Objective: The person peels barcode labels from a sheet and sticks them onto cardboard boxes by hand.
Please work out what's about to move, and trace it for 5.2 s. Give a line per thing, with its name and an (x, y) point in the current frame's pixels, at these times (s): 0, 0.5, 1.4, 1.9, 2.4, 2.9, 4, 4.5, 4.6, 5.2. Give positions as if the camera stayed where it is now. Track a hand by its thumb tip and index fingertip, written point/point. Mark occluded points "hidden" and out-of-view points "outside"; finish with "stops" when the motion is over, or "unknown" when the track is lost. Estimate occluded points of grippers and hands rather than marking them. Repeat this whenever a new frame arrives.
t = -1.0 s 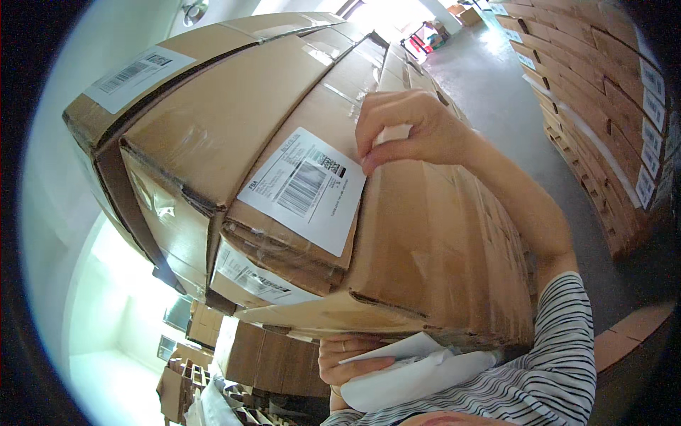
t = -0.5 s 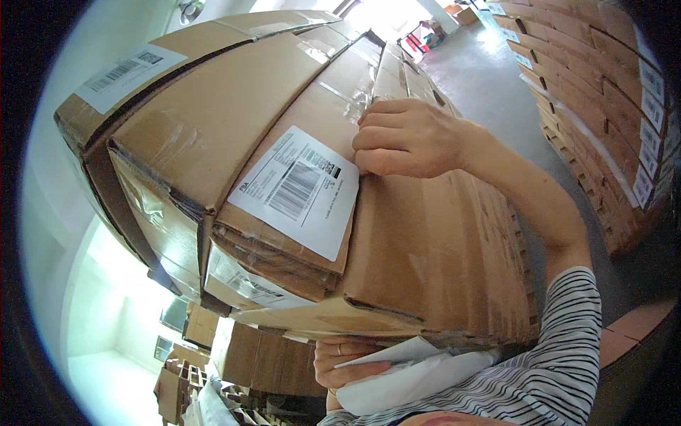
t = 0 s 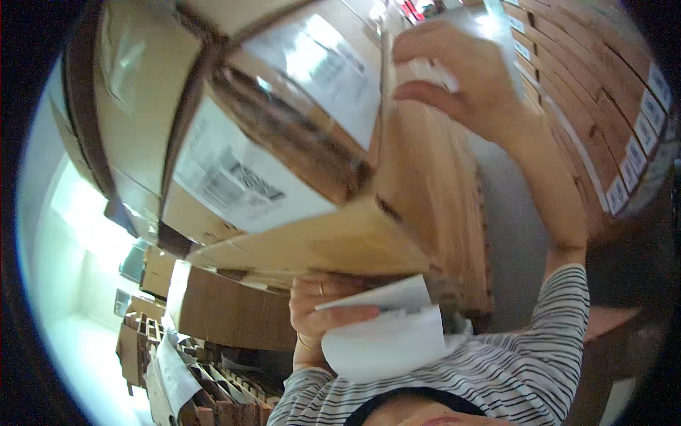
white barcode label sheets: (383, 332) (366, 349) (328, 397) (337, 391) (346, 384) (364, 382) (382, 379) (344, 349) (329, 344) (321, 323)
long white backing paper strip: hidden hidden hidden hidden hidden hidden hidden (495, 390) (505, 376) (556, 298)
left hand: (369, 326)/(375, 311) (347, 345)/(344, 336) (319, 388)/(336, 378) (324, 392)/(332, 376) (338, 388)/(343, 368) (343, 398)/(348, 372) (370, 355)/(366, 350) (322, 335)/(317, 333) (312, 330)/(309, 326) (313, 313)/(311, 311)
right hand: (404, 89)/(414, 65) (395, 361)/(404, 351) (335, 389)/(337, 390) (359, 389)/(360, 388) (365, 381)/(365, 379) (397, 369)/(397, 369) (372, 369)/(383, 364) (536, 353)/(547, 345) (529, 357)/(558, 341) (628, 241)/(634, 250)

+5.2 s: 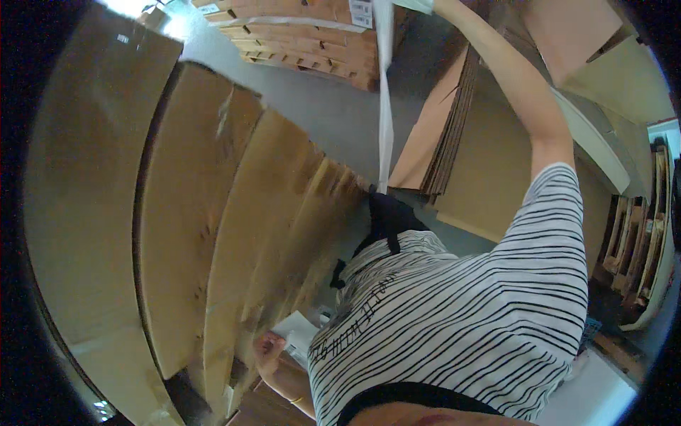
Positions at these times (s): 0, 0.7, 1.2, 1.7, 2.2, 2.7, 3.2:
white barcode label sheets: (298, 334) (291, 357) (285, 373) (291, 371) (332, 360) (351, 318) (382, 297)
long white backing paper strip: (385, 75) (380, 151) (378, 202) (320, 245) (264, 286) (204, 297) (295, 274)
left hand: (282, 338)/(279, 340) (297, 320)/(292, 326) (268, 366)/(268, 366) (275, 375)/(282, 380) (331, 370)/(337, 372) (353, 327)/(355, 331) (377, 297)/(375, 299)
right hand: outside (405, 161)/(405, 160) (398, 177)/(397, 177) (339, 192)/(339, 194) (249, 301)/(248, 302) (188, 291)/(183, 292) (274, 265)/(269, 265)

